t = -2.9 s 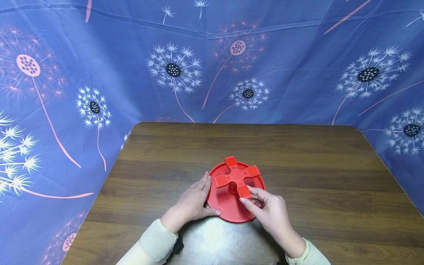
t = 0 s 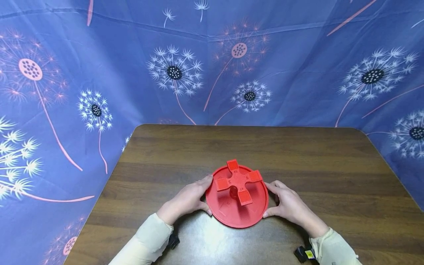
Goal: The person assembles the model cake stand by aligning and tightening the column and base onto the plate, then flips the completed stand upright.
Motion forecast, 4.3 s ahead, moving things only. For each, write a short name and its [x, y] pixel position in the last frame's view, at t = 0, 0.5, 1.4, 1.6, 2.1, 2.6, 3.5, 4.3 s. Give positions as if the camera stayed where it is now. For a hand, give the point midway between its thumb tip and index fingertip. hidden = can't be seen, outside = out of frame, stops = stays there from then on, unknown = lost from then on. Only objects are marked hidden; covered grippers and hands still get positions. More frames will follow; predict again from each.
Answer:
red model cake stand: [237, 194] [242, 197] [241, 196] [241, 196] [238, 199] [236, 201] [245, 187] [245, 175]
left hand: [217, 196] [219, 194] [219, 194] [219, 192] [214, 187] [210, 186] [211, 186] [211, 181]
right hand: [266, 200] [269, 202] [271, 212] [271, 208] [268, 210] [270, 211] [284, 191] [288, 186]

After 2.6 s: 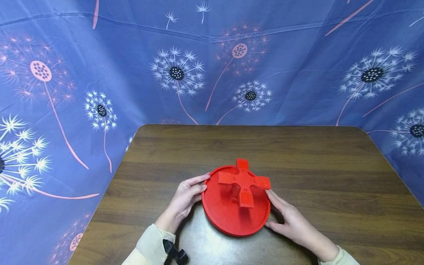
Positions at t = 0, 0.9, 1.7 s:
red model cake stand: [237, 198] [246, 184] [246, 172]
right hand: [270, 207] [284, 188] [288, 182]

